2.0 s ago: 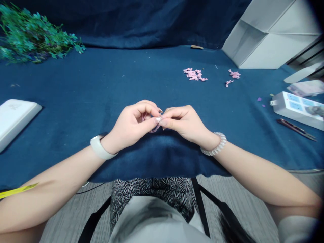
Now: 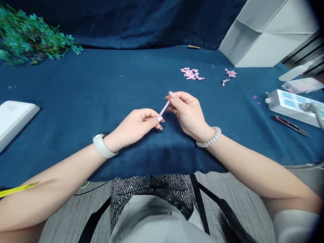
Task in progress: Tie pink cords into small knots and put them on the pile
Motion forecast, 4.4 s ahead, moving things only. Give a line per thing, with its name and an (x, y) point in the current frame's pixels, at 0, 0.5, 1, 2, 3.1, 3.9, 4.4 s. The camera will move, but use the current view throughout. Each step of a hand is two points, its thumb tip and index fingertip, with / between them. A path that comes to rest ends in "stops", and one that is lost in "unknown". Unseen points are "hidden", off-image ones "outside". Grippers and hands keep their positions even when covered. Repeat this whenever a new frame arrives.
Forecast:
pink cord: (163, 111) (173, 103) (168, 94) (158, 114) (159, 125) (160, 129) (161, 131)
left hand: (162, 118)/(162, 123) (161, 121)/(163, 124) (147, 108)/(150, 107) (149, 98)/(145, 104) (157, 116)/(160, 113) (160, 124)/(165, 114) (160, 125)/(161, 125)
right hand: (168, 94)/(167, 100) (190, 76)/(188, 85) (193, 75)/(191, 83) (175, 89)/(176, 96) (154, 118)/(160, 124) (153, 127)/(160, 129) (153, 131)/(160, 130)

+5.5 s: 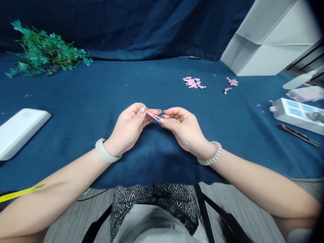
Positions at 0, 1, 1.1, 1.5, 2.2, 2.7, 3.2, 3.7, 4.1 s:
pink cord: (153, 116) (147, 126) (150, 127) (149, 123) (154, 116) (158, 123) (160, 127) (160, 129) (157, 125)
left hand: (150, 108)/(147, 113) (151, 108)/(146, 112) (153, 108)/(149, 114) (149, 106)/(145, 111) (148, 106)/(144, 110) (158, 115)/(154, 114) (161, 121)/(159, 111) (165, 125)/(161, 114) (159, 114)/(158, 118)
right hand: (159, 121)/(164, 114) (145, 133)/(148, 134) (140, 139)/(149, 137) (146, 129)/(150, 138) (162, 109)/(160, 125) (161, 114)/(164, 124) (159, 124)/(159, 119) (156, 132)/(152, 132) (157, 123)/(158, 129)

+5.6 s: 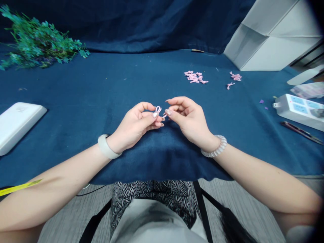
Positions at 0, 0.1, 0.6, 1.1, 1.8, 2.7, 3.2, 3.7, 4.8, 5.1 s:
pink cord: (159, 113) (159, 113) (161, 115) (163, 115) (163, 124) (167, 127) (163, 127) (163, 124) (161, 122) (160, 123)
left hand: (161, 114)/(154, 110) (162, 114)/(154, 111) (165, 118)/(154, 115) (165, 116)/(158, 116) (168, 127)/(167, 124) (169, 127)/(164, 126) (165, 125)/(161, 126) (166, 122)/(159, 124) (166, 118)/(160, 120) (165, 117)/(158, 119)
right hand: (165, 112)/(167, 103) (166, 112)/(168, 103) (166, 114)/(168, 105) (166, 112)/(169, 105) (161, 121)/(164, 117) (167, 109)/(163, 99) (163, 125)/(164, 130) (163, 123)/(168, 131) (163, 126)/(171, 134) (163, 128)/(167, 130)

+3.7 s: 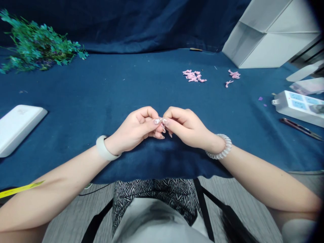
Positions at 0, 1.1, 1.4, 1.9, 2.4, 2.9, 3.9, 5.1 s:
pink cord: (161, 124) (160, 122) stops
left hand: (164, 121)/(158, 123) (164, 117)/(158, 119) (163, 116)/(156, 119) (160, 116)/(154, 119) (160, 114)/(152, 118) (162, 116)/(152, 118) (163, 117)/(155, 118) (160, 118)/(153, 118)
right hand: (161, 122)/(166, 130) (162, 125)/(170, 133) (161, 128)/(166, 129) (155, 125)/(160, 123) (155, 123)/(159, 124) (156, 122)/(159, 124) (158, 123)/(163, 124) (158, 123)/(162, 121)

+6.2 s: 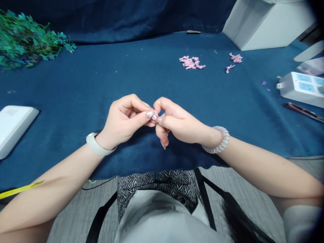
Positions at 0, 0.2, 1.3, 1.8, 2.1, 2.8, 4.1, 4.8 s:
pink cord: (154, 116) (154, 117) (155, 111) (155, 111) (154, 110) (152, 107) (151, 107) (147, 103)
left hand: (154, 116)/(148, 115) (155, 117)/(149, 115) (156, 113)/(148, 116) (154, 113)/(150, 117) (152, 113)/(150, 117) (153, 109)/(149, 112) (150, 111)/(149, 119) (151, 100)/(141, 106)
right hand: (153, 119)/(158, 115) (152, 118)/(158, 115) (154, 116)/(158, 112) (155, 115)/(157, 112) (154, 113)/(157, 113) (149, 111)/(155, 113) (155, 107)/(155, 117) (156, 108)/(152, 104)

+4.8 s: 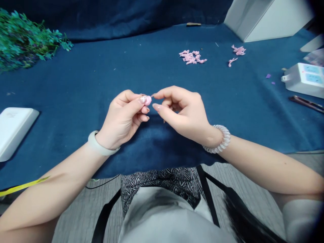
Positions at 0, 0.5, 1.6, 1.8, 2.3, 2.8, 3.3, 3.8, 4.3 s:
pink cord: (147, 101) (146, 100) (151, 107) (150, 105) (151, 107) (151, 105) (152, 105) (153, 104) (156, 109)
left hand: (151, 97)/(141, 104) (150, 99)/(145, 104) (155, 108)/(152, 109) (154, 105)/(150, 108) (155, 107)/(150, 110) (155, 105)/(150, 109) (155, 106)/(151, 109) (155, 106)/(150, 108) (157, 108)/(150, 110)
right hand: (156, 106)/(152, 101) (157, 108)/(149, 103) (154, 109)/(149, 107) (159, 105)/(158, 107) (161, 109)/(156, 110) (161, 108)/(158, 112) (162, 107)/(162, 112) (161, 106)/(164, 109) (155, 114)/(165, 115)

